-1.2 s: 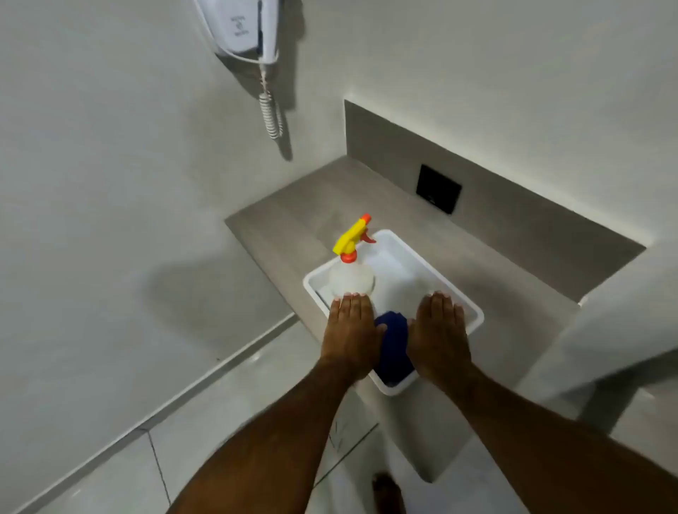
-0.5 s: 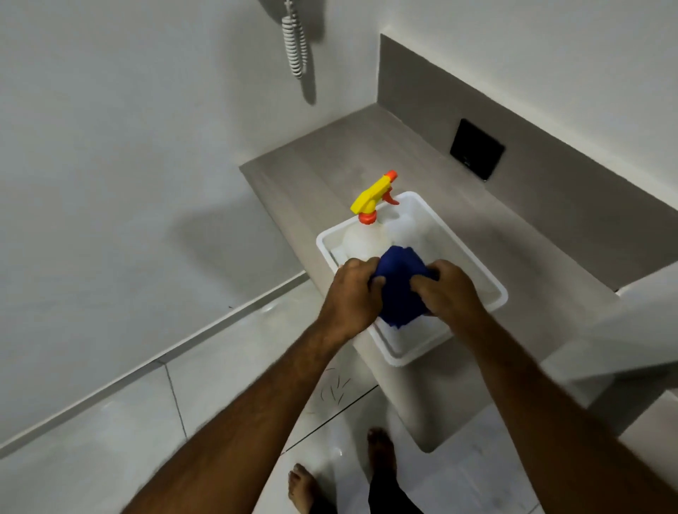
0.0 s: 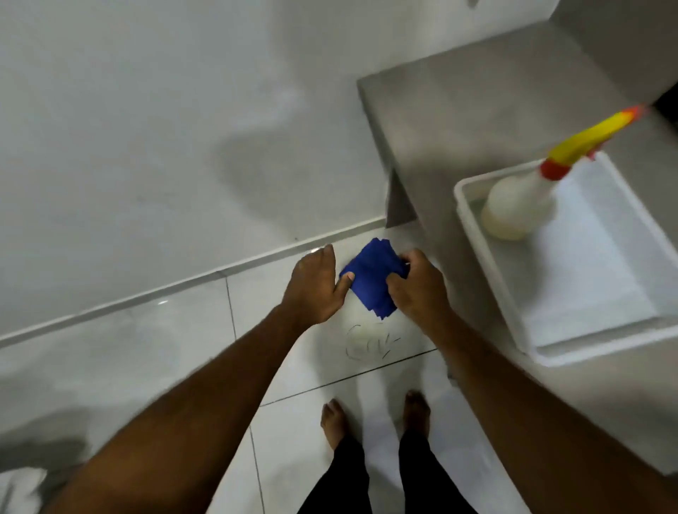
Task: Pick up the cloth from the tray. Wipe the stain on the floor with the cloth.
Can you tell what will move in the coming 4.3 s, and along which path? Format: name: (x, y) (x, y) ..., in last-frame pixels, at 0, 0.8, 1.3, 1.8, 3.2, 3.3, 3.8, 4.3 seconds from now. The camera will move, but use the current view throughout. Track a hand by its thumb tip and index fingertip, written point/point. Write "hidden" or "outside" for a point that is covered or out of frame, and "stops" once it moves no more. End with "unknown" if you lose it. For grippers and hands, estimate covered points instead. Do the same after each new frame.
folded blue cloth: (375, 276) (366, 339) (352, 327) (356, 359) (376, 367) (375, 344) (387, 334) (396, 330)
left hand: (350, 274)/(332, 263) (335, 369)/(325, 337) (336, 370)/(319, 330) (337, 371)/(322, 329) (351, 375)/(334, 331) stops
right hand: (392, 281)/(394, 265) (376, 342)/(379, 335) (345, 335)/(345, 319) (354, 370)/(344, 352) (371, 379)/(367, 359) (369, 353)/(371, 335) (384, 341)/(382, 326) (390, 333)/(399, 321)

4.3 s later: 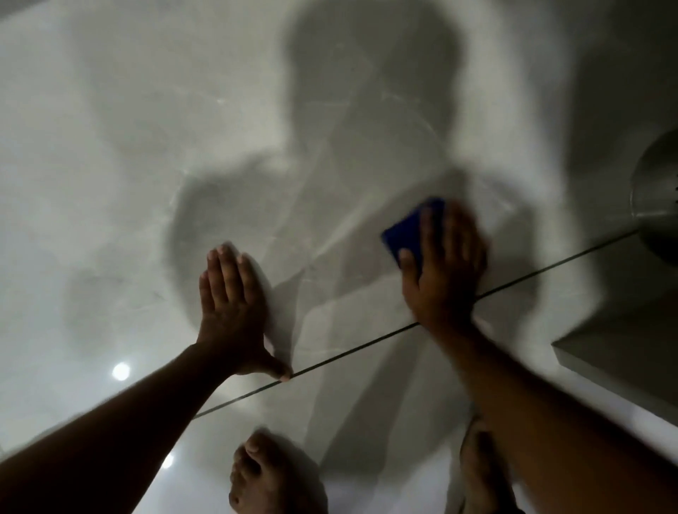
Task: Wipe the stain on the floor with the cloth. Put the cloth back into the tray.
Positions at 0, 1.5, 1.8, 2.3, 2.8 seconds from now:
folded blue cloth: (424, 236) (410, 235) (294, 334) (270, 462) hidden
left hand: (301, 380)/(239, 258) (254, 371)/(190, 263) (278, 397)/(257, 340) outside unknown
right hand: (402, 244)/(428, 207) (391, 248)/(422, 212) (288, 350)/(282, 304) (311, 442)/(339, 332) unknown

